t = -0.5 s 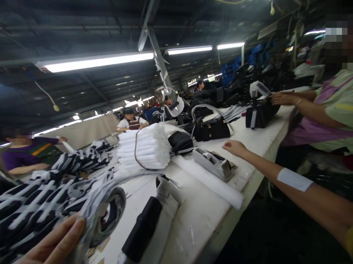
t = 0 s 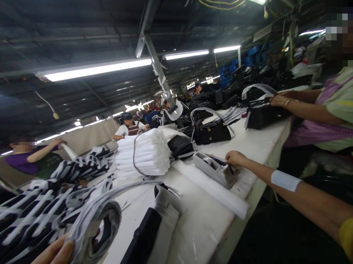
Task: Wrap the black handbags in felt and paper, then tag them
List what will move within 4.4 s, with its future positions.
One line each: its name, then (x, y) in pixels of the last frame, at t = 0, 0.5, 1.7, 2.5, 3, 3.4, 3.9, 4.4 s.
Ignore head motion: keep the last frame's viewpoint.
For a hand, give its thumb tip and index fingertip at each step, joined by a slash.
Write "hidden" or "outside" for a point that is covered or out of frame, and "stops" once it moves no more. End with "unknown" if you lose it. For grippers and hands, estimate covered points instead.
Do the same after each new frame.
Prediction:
black handbag wrapped in white felt: hidden (138, 249) outside outside outside outside outside outside
strip of tan paper tape: hidden hidden (143, 230) outside (81, 242) (105, 253) (83, 257) outside
right hand: (223, 160)/(224, 159) (213, 158)/(209, 154) (153, 244)/(152, 240) (70, 260)/(78, 257) (83, 244)/(85, 242) (98, 227)/(86, 246) outside/(78, 263) outside/(96, 257)

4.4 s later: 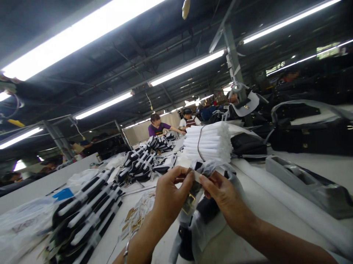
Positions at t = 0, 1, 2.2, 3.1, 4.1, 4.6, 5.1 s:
black handbag wrapped in white felt: (205, 219) (209, 216) (213, 204) (215, 203) (206, 215) stops
second strip of paper tape: hidden hidden hidden outside (207, 184) (208, 184) (202, 178)
left hand: (194, 174)/(193, 181) (196, 189)/(194, 168) (195, 175)/(188, 172) (195, 176)/(188, 174) (203, 187)/(200, 180) (205, 185)/(202, 181) (199, 179)/(196, 176)
right hand: (199, 174)/(199, 179) (196, 175)/(193, 174) (314, 164)/(314, 177) outside (204, 181)/(213, 196) (209, 186)/(216, 198) (222, 185)/(220, 169)

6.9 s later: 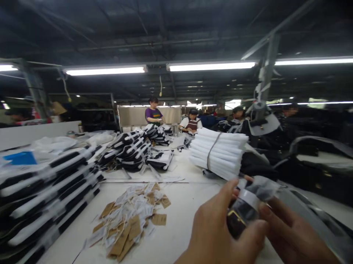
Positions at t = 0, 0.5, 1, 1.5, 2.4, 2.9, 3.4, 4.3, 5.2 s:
black handbag wrapped in white felt: (259, 227) (287, 262) outside outside outside outside outside (224, 231) (226, 238)
strip of tan paper tape: (248, 197) (243, 200) (231, 202) (231, 200) (247, 207) (234, 200) (232, 199) (219, 192) (219, 192)
second strip of paper tape: (253, 201) (258, 208) (246, 211) (246, 207) (271, 217) (252, 209) (248, 206) hidden hidden
brown hang tag with string: hidden hidden hidden hidden hidden hidden hidden (166, 201) (186, 174)
left hand: (265, 229)/(243, 183) (258, 218)/(247, 189) (256, 220)/(240, 199) (269, 217)/(248, 192) (296, 225)/(266, 217) (249, 194)/(242, 206) (231, 193)/(228, 199) (168, 188)/(165, 186) (180, 153)/(177, 156)

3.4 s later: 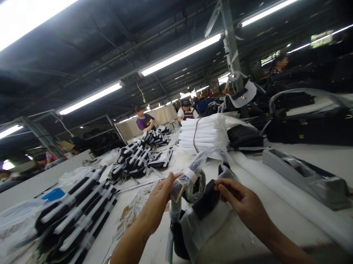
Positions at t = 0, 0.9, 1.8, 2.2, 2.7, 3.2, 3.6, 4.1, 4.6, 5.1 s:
black handbag wrapped in white felt: (201, 214) (198, 201) (199, 205) (199, 205) (199, 205) (198, 217) (196, 216) (192, 215) stops
strip of tan paper tape: (191, 175) (182, 173) (182, 173) hidden hidden hidden hidden hidden hidden hidden
brown hang tag with string: hidden (166, 192) (169, 166) (169, 172) (201, 180) (200, 204) (190, 202) (188, 204) (194, 205) (176, 198)
left hand: (172, 173)/(185, 177) (165, 182)/(164, 181) (159, 152)/(159, 155) (168, 139)/(166, 143) (178, 146)/(177, 152) (181, 202)/(176, 204) (185, 205)/(186, 203) (182, 201)/(183, 194) (155, 195)/(157, 186) (169, 198)/(168, 181)
right hand: (218, 186)/(215, 183) (209, 195)/(200, 182) (198, 175)/(190, 170) (170, 162)/(170, 158) (189, 163)/(191, 166) (195, 198)/(197, 204) (185, 194)/(185, 199) (185, 198)/(183, 195) (195, 208)/(196, 203) (173, 197)/(170, 180)

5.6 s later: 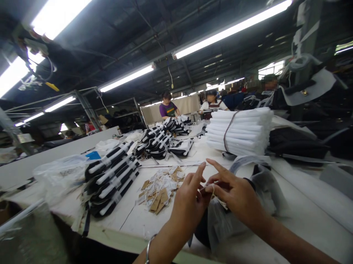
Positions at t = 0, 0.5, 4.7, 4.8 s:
brown hang tag with string: (204, 191) (192, 188) hidden hidden
left hand: (207, 192)/(204, 164) (194, 187)/(195, 186) (274, 193)/(264, 176) (263, 197)/(244, 169)
right hand: (209, 183)/(207, 160) (214, 190)/(208, 184) outside outside

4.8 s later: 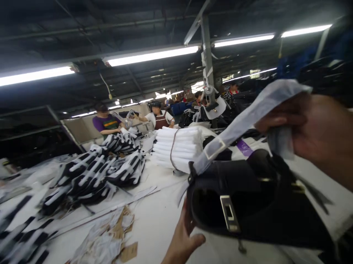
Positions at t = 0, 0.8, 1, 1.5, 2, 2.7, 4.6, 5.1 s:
black handbag with gold clasp: (254, 202) (183, 233) (182, 231) (184, 239) (187, 241) (186, 236) hidden hidden
white wrapping sheet: hidden hidden hidden hidden hidden hidden (142, 176) (161, 249)
left hand: (203, 236)/(187, 196) outside/(134, 261) outside/(162, 236) outside/(175, 240) outside/(186, 257) outside/(193, 263) unknown
right hand: (272, 105)/(288, 105) (195, 210)/(189, 200) (208, 243)/(191, 215) outside/(186, 231) (211, 250)/(191, 247) (185, 246)/(184, 243) (153, 164)/(154, 163) outside

